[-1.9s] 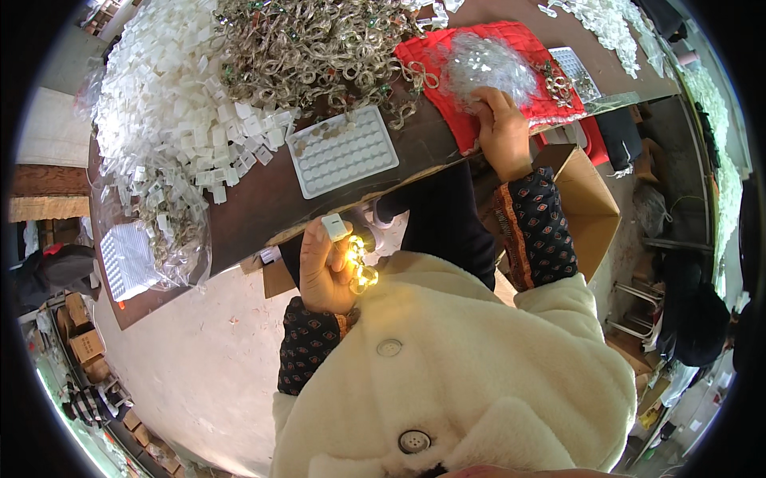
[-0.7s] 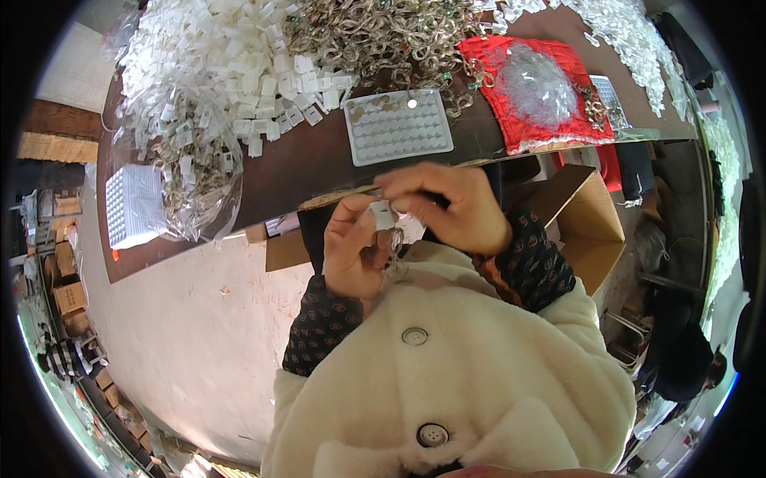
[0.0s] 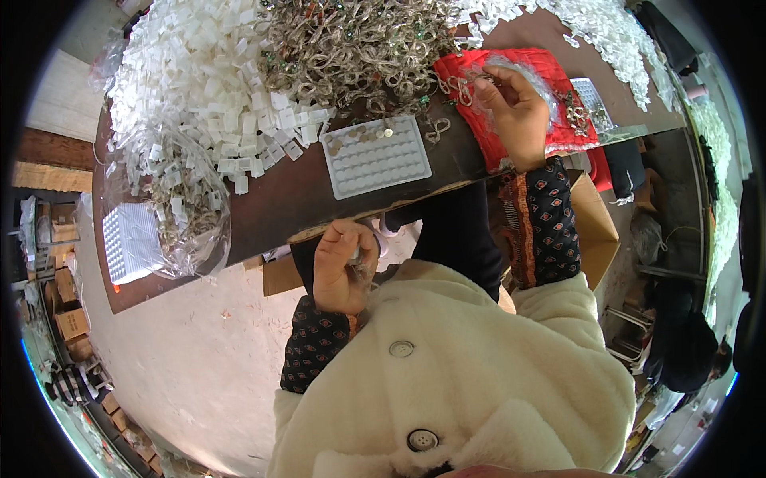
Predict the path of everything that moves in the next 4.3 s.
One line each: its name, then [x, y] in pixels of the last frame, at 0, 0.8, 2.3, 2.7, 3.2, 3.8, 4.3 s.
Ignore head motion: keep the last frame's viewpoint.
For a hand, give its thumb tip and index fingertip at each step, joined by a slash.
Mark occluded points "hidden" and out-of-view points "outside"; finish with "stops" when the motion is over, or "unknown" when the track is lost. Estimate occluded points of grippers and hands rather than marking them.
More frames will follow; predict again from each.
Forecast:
LED light string with white battery case: [359, 265] [359, 291] [381, 276] [386, 283] [367, 289] hidden hidden
coiled wire light string: [461, 86] [373, 238] hidden hidden hidden hidden hidden
coiled wire light string: hidden hidden [445, 86] [403, 215] [375, 249] [401, 220] [399, 213]
left hand: [344, 230]/[356, 232] [340, 239]/[349, 230] [375, 236]/[377, 243] [384, 233]/[391, 220] [363, 238]/[370, 230] [298, 128]/[289, 115] [276, 126]/[255, 125]
right hand: [476, 86]/[480, 72] [400, 241]/[397, 216] [451, 103]/[448, 92] [431, 214]/[423, 209] [385, 252]/[381, 246] [417, 223]/[415, 214] [418, 215]/[414, 205]

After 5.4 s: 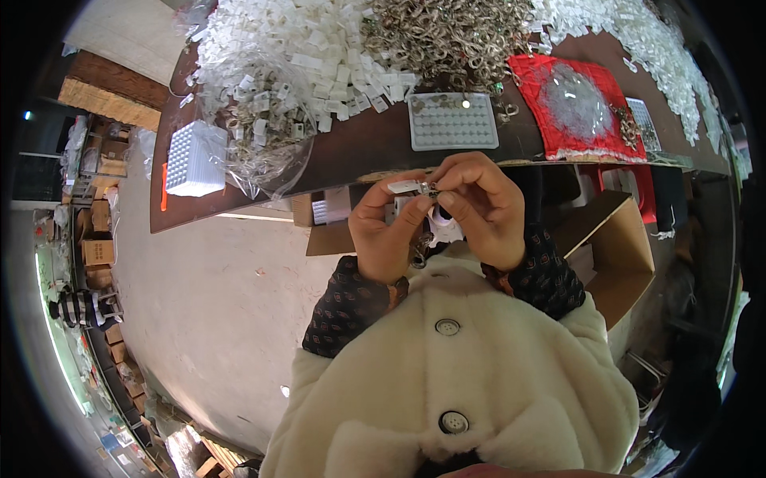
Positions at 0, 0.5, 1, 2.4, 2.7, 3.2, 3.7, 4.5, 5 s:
LED light string with white battery case: [414, 245] [420, 239] [412, 237] hidden [389, 225] [418, 244] [415, 223] [413, 230] [410, 228]
coiled wire light string: [433, 197] [430, 194] [429, 199] [429, 190] [427, 217] [420, 210] [431, 194] [422, 201] [419, 199]
white plastic battery case: [406, 188] [407, 179] [406, 186] [407, 171] [397, 190] [398, 167] [408, 162] stops
left hand: [424, 201]/[418, 179] [414, 197]/[409, 171] [420, 207]/[402, 189] [420, 197]/[401, 187] [412, 210]/[391, 201] [391, 185]/[400, 180] [400, 173]/[408, 168] [404, 177]/[403, 161] [401, 173]/[404, 158]
right hand: [443, 200]/[443, 188] [444, 188]/[444, 178] [441, 199]/[439, 187] [442, 198]/[442, 180] [434, 206]/[437, 185] [426, 201]/[423, 183] [469, 114]/[458, 102] [435, 176]/[425, 160] [448, 139]/[440, 124]

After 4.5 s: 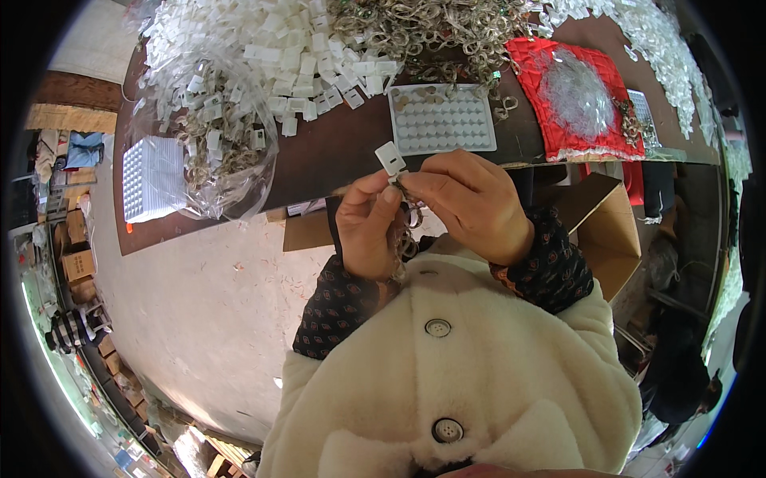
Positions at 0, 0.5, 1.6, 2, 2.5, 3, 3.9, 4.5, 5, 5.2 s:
LED light string with white battery case: [401, 253] [396, 250] [393, 267] [396, 281] [395, 284] [406, 281] [414, 264] [414, 288] [414, 272] [417, 270]
coiled wire light string: [409, 219] [406, 215] [402, 232] [417, 246] [410, 260] [417, 252] [429, 228] [432, 245] [427, 249] [431, 243]
white plastic battery case: [394, 166] [392, 165] [389, 174] [418, 197] [410, 205] [411, 197] [429, 192] [439, 215] stops
left hand: [388, 191]/[386, 172] [383, 185]/[386, 166] [383, 194]/[389, 179] [398, 207]/[412, 194] [387, 199]/[414, 178] [389, 190]/[420, 192] [411, 190]/[428, 189] [421, 212]/[429, 197] stops
right hand: [425, 194]/[414, 179] [439, 144]/[430, 128] [417, 213]/[409, 191] [424, 181]/[411, 175] [422, 213]/[416, 208] [431, 210]/[418, 193] [564, 114]/[563, 105] [462, 216]/[445, 195] [458, 212]/[457, 207] [464, 207]/[465, 203]

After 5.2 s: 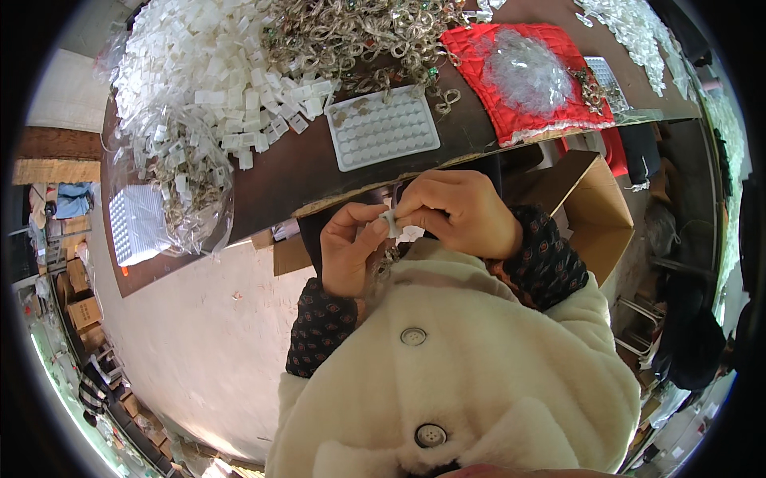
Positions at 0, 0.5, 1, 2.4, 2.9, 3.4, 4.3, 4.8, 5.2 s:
coiled wire light string: [388, 250] [382, 243] [385, 248] [143, 189] hidden hidden hidden hidden hidden
white plastic battery case: [390, 222] [372, 216] [364, 216] [134, 186] hidden hidden hidden hidden hidden
coiled wire light string: [448, 100] [459, 97] [416, 205] [423, 181] [427, 175] [403, 177] [384, 208] [370, 207] [359, 215]
white plastic battery case: hidden hidden hidden hidden hidden [365, 180] [337, 200] [333, 202] [325, 201]
left hand: [375, 219]/[380, 207] [369, 207]/[378, 199] [383, 197]/[396, 187] [151, 155]/[132, 157] [302, 103]/[305, 86] [349, 193]/[351, 178] [353, 208]/[338, 187] [351, 209]/[335, 192] [335, 216]/[325, 207]
right hand: [411, 209]/[411, 205] [455, 95]/[460, 91] [432, 209]/[428, 197] [417, 187]/[411, 176] [422, 181]/[418, 170] [406, 177]/[398, 164] [383, 203]/[377, 194] [379, 211]/[369, 199] [369, 227]/[358, 211]

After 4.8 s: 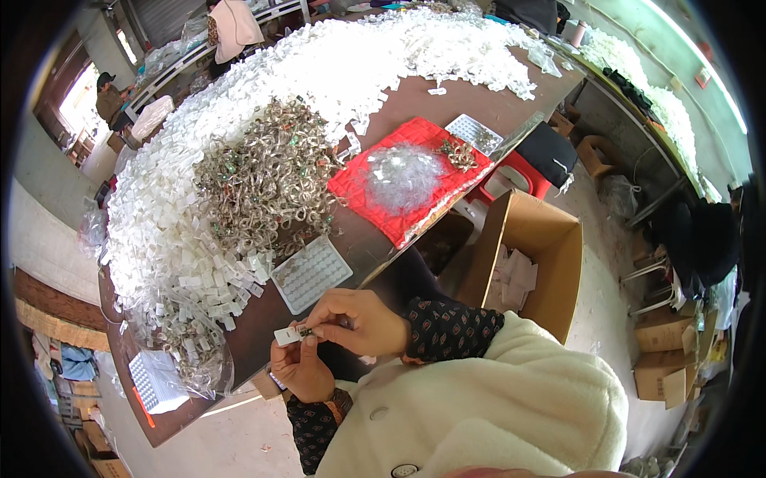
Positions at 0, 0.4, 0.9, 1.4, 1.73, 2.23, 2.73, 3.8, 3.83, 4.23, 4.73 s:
coiled wire light string: [311, 330] [310, 338] [309, 346] [316, 341] [329, 336] [314, 338] [307, 328] [308, 333] [308, 335] [305, 344] [306, 337]
white plastic battery case: [291, 335] [286, 335] [286, 338] [291, 335] [293, 337] [279, 326] stops
left hand: [308, 337]/[294, 329] [298, 344]/[289, 341] [299, 349]/[290, 347] [309, 350]/[296, 346] [302, 350]/[292, 344] [285, 341]/[279, 334] [282, 334]/[276, 327] stops
right hand: [319, 330]/[308, 325] [320, 344]/[309, 336] [319, 351]/[307, 340] [330, 340]/[306, 332] [318, 341]/[322, 330] [319, 330]/[312, 321] [302, 258]/[292, 256] [297, 276]/[288, 273] [296, 276]/[288, 274] [300, 327]/[281, 326] [295, 318]/[279, 314]

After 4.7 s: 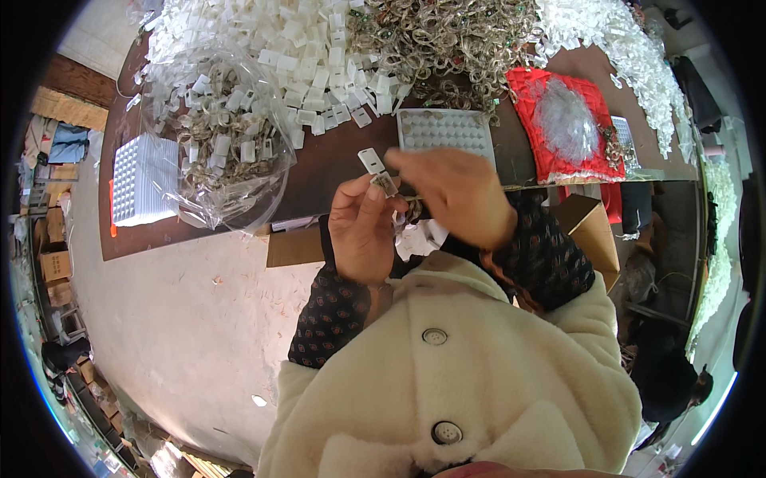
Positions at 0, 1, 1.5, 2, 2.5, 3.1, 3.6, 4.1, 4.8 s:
coiled wire light string: [407, 213] [401, 237] [414, 257] [410, 260] [441, 248] [442, 252] [437, 255] [430, 246] [430, 237]
white plastic battery case: [378, 172] [381, 182] [411, 216] [406, 220] [432, 211] [442, 220] [430, 228] [425, 224] [413, 209]
left hand: [370, 193]/[371, 179] [369, 203]/[377, 192] [384, 220]/[405, 211] [381, 223]/[417, 203] [412, 204]/[428, 208] [422, 222]/[434, 209] [416, 227]/[421, 214] [410, 221]/[417, 208] [418, 205]/[427, 191]
right hand: [411, 183]/[398, 167] [406, 220]/[398, 203] [418, 216]/[416, 199] [427, 230]/[422, 225] [538, 149]/[542, 138] [466, 211]/[463, 203] [451, 224]/[448, 212] [463, 206]/[453, 191] [521, 108]/[514, 97]

